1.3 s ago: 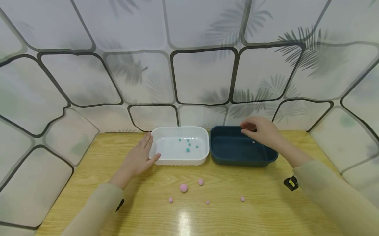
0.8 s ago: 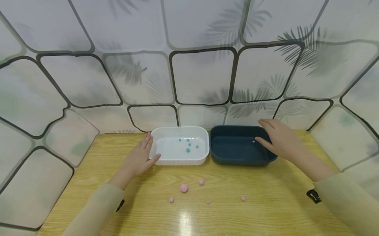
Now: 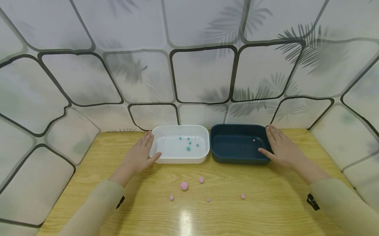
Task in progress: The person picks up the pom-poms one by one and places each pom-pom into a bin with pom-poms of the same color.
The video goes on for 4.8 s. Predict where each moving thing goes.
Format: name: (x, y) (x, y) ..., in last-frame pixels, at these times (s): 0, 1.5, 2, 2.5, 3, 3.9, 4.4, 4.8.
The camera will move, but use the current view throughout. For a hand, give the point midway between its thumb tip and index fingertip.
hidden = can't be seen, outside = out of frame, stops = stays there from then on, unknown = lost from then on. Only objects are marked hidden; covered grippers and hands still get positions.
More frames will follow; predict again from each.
small pink pom-pom: (172, 198) (172, 198) (172, 198) (172, 198) (172, 198) (173, 198) (173, 197) (180, 191)

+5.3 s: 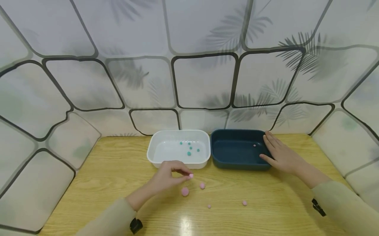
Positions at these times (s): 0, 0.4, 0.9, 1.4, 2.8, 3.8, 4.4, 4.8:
small pink pom-pom: (191, 176) (202, 159) (216, 149) (218, 141) (216, 146) stops
left hand: (192, 176) (203, 160) (217, 149) (219, 140) (219, 137) (210, 147) (192, 161) (183, 171)

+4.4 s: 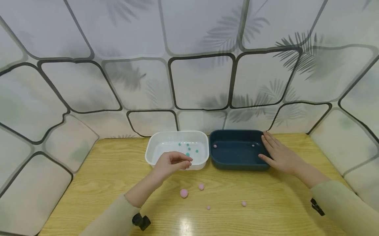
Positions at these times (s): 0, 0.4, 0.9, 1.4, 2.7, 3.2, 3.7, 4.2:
large pink pom-pom: (184, 193) (184, 193) (184, 193) (184, 194) (191, 184) (207, 162) (215, 145) (223, 142)
left hand: (191, 162) (181, 173) (180, 184) (184, 190) (192, 183) (208, 162) (215, 145) (224, 142)

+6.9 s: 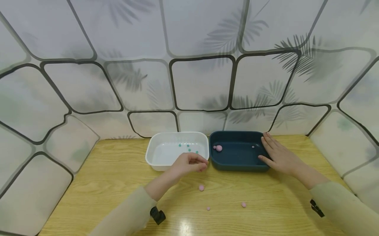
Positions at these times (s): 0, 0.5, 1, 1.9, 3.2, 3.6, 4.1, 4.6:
medium pink pom-pom: (201, 188) (201, 188) (201, 188) (201, 187) (221, 155) (223, 145) (226, 142) (236, 157)
left hand: (206, 165) (204, 172) (203, 180) (204, 187) (222, 154) (224, 144) (227, 140) (225, 138)

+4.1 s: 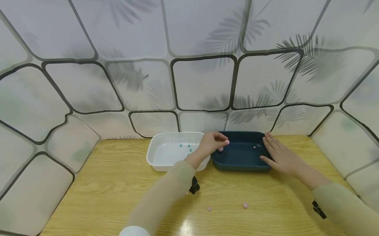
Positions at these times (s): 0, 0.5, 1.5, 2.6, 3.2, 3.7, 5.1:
medium pink pom-pom: (227, 142) (238, 158) hidden hidden hidden hidden hidden
left hand: (228, 140) (226, 138) (223, 154) (212, 187) (212, 205) (212, 212) (214, 207)

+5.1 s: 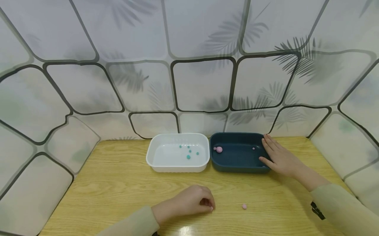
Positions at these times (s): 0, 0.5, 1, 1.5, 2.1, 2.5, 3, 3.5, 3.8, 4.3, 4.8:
tiny pink pom-pom: (212, 209) (217, 193) (218, 168) (218, 150) (218, 150) (221, 157) stops
left hand: (213, 208) (218, 193) (219, 168) (219, 150) (220, 149) (219, 148) (219, 148) (226, 157) (233, 168) (244, 187) (246, 199)

